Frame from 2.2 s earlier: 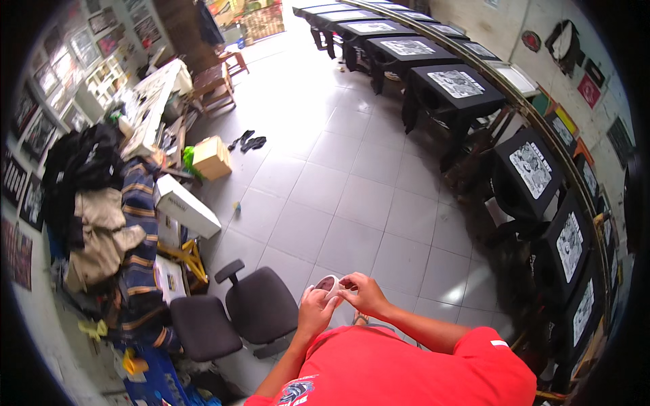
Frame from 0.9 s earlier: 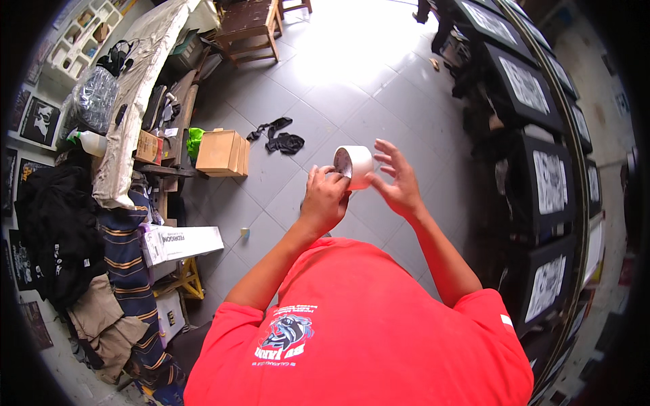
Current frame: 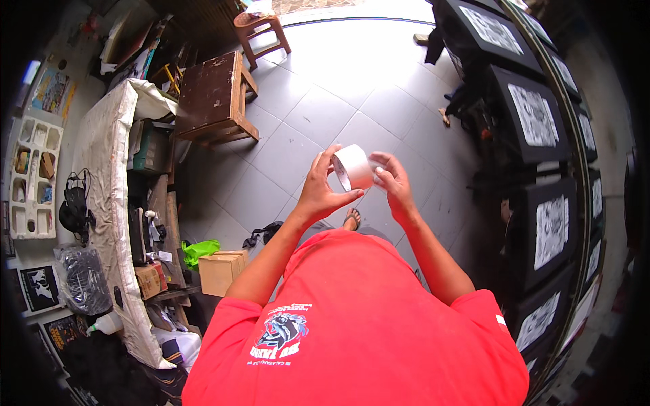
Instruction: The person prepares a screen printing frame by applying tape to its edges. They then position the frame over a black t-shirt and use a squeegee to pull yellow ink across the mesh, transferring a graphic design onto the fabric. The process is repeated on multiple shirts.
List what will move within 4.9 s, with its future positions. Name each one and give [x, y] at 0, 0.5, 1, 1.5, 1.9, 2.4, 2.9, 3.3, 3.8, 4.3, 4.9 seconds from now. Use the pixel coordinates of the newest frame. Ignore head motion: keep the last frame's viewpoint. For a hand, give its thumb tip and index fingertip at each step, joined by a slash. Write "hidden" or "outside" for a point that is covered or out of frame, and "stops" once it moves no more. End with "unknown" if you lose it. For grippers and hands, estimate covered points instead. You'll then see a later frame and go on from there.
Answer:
roll of clear tape: [352, 168] [329, 28] outside outside outside outside outside outside outside outside outside
left hand: [359, 193]/[339, 145] [338, 43]/[320, 16] outside outside outside outside outside outside outside outside outside
right hand: [377, 170]/[373, 154] [332, 28]/[339, 22] outside outside outside outside outside outside outside outside outside

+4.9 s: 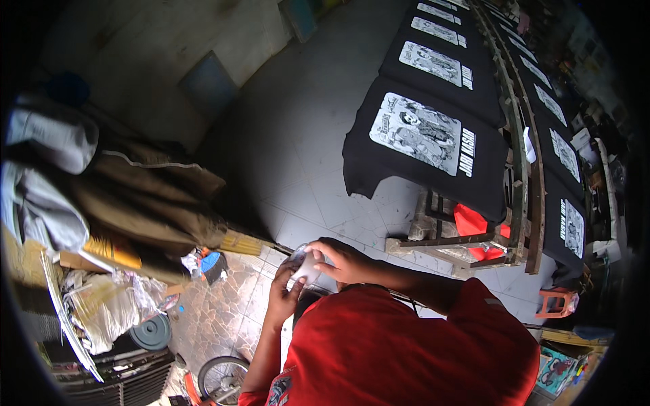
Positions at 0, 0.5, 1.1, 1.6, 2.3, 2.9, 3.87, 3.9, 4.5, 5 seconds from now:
roll of clear tape: [304, 266] [270, 141] [296, 78] [306, 41] [328, 1] outside outside outside outside outside
left hand: [306, 278]/[301, 269] [271, 158]/[268, 155] [290, 105]/[290, 103] [303, 58]/[303, 58] [322, 18]/[322, 18] outside outside outside outside outside
right hand: [318, 263]/[307, 250] [287, 144]/[283, 126] [308, 94]/[311, 86] [318, 55]/[318, 54] [342, 14]/[343, 17] outside outside outside outside outside

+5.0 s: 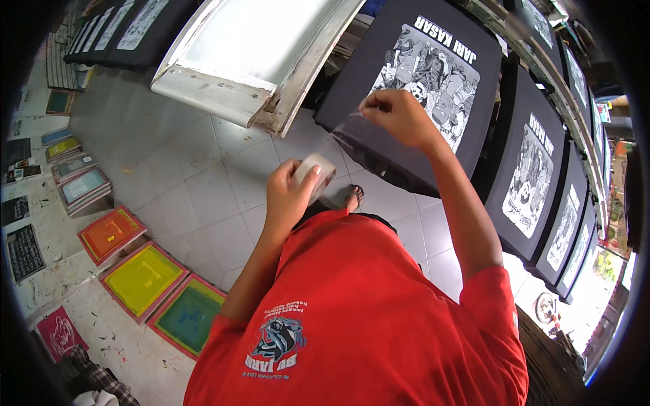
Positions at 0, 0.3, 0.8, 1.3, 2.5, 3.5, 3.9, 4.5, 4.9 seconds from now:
roll of clear tape: [314, 177] [307, 150] [298, 142] [364, 346] [494, 12] [514, 26] stops
strip of clear tape: [343, 130] [332, 111] [377, 131] hidden [465, 275] [486, 267] [462, 277] [452, 250] [450, 252]
left hand: [315, 167]/[305, 179] [312, 144]/[309, 154] [310, 168]/[282, 168] outside/[328, 401] [492, 23]/[494, 16] [525, 224]/[503, 260] [459, 281]/[460, 273] [450, 252]/[451, 251] [447, 248]/[447, 250]
right hand: [367, 113]/[365, 108] [345, 95]/[344, 94] [419, 118]/[416, 111] outside [477, 287]/[481, 286] [499, 270]/[507, 272] [464, 288]/[466, 289] [456, 268]/[451, 249] [448, 271]/[455, 256]

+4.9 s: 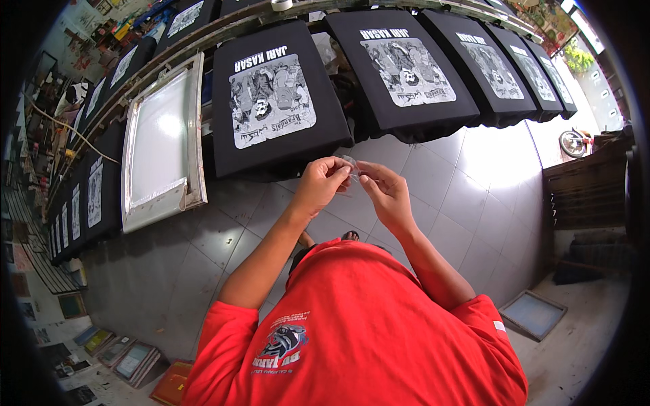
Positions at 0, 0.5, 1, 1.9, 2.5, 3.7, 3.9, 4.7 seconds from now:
strip of clear tape: [350, 166] [349, 156] [353, 167] [258, 193] [228, 171] stops
left hand: [346, 167]/[353, 169] [349, 163]/[357, 166] [350, 172]/[358, 173] [240, 198]/[241, 193] [214, 165]/[215, 159] [226, 146]/[226, 140] [225, 146]/[225, 142] [226, 156]/[224, 151]
right hand: [361, 179]/[358, 166] [360, 187]/[359, 162] [363, 172]/[361, 156] [278, 191]/[282, 179] [241, 184]/[247, 179] [236, 183]/[244, 182] stops

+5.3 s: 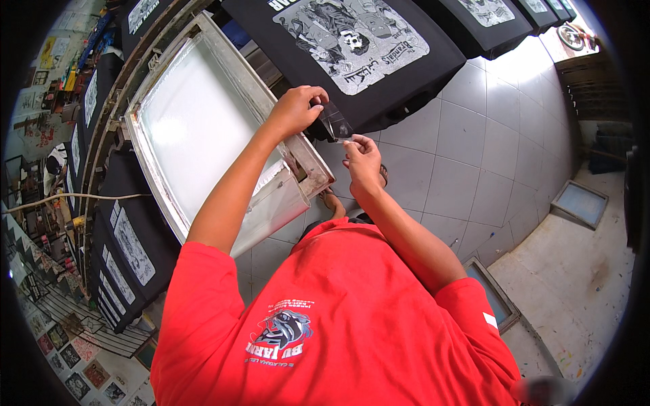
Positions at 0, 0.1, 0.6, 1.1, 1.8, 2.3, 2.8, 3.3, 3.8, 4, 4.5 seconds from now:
screen printing frame with white mesh: [213, 131] [213, 131] [213, 131] [213, 131] [213, 131] [213, 131] [213, 145] [204, 151] [187, 160] [189, 155] [354, 54]
left hand: [318, 106]/[323, 102] [318, 107]/[325, 101] [321, 105]/[330, 101] [320, 96]/[326, 91] [316, 109]/[322, 103] [177, 161]/[172, 149] [190, 258]/[198, 254] [193, 243]/[201, 240] [190, 255]/[198, 252] [188, 265]/[196, 260] [292, 198]/[294, 202]
right hand: [345, 140]/[351, 138] [346, 141]/[352, 137] [346, 138]/[354, 135] [346, 140]/[354, 135] [347, 143]/[355, 138] [347, 169]/[342, 164] [313, 157]/[318, 150] [317, 145]/[323, 143] [316, 135]/[319, 131] [346, 128]/[342, 123] [493, 76]/[481, 85]

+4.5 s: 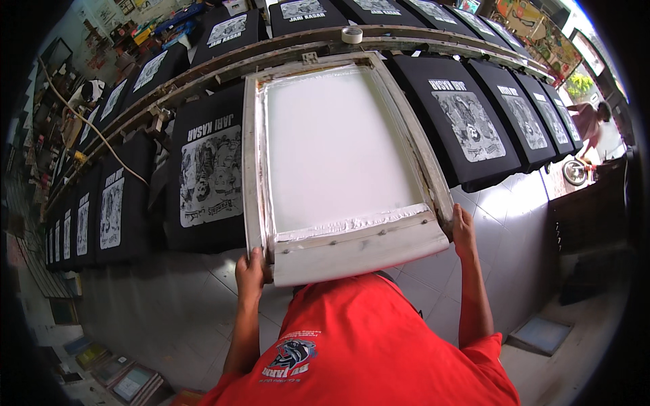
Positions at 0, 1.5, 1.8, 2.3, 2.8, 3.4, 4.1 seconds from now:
screen printing frame with white mesh: [340, 160] [363, 138] [361, 138] [358, 140] [352, 144] [199, 199] [244, 190]
left hand: [257, 247]/[257, 253] [290, 219]/[287, 227] [292, 219]/[289, 226] [293, 215]/[288, 224] [289, 216]/[288, 226] [180, 262]/[187, 267] [193, 254]/[198, 261]
right hand: [455, 204]/[444, 211] [450, 180]/[442, 189] [451, 180]/[444, 186] [451, 176]/[444, 186] [464, 172]/[459, 187] [368, 213]/[360, 222] [427, 255]/[430, 241]

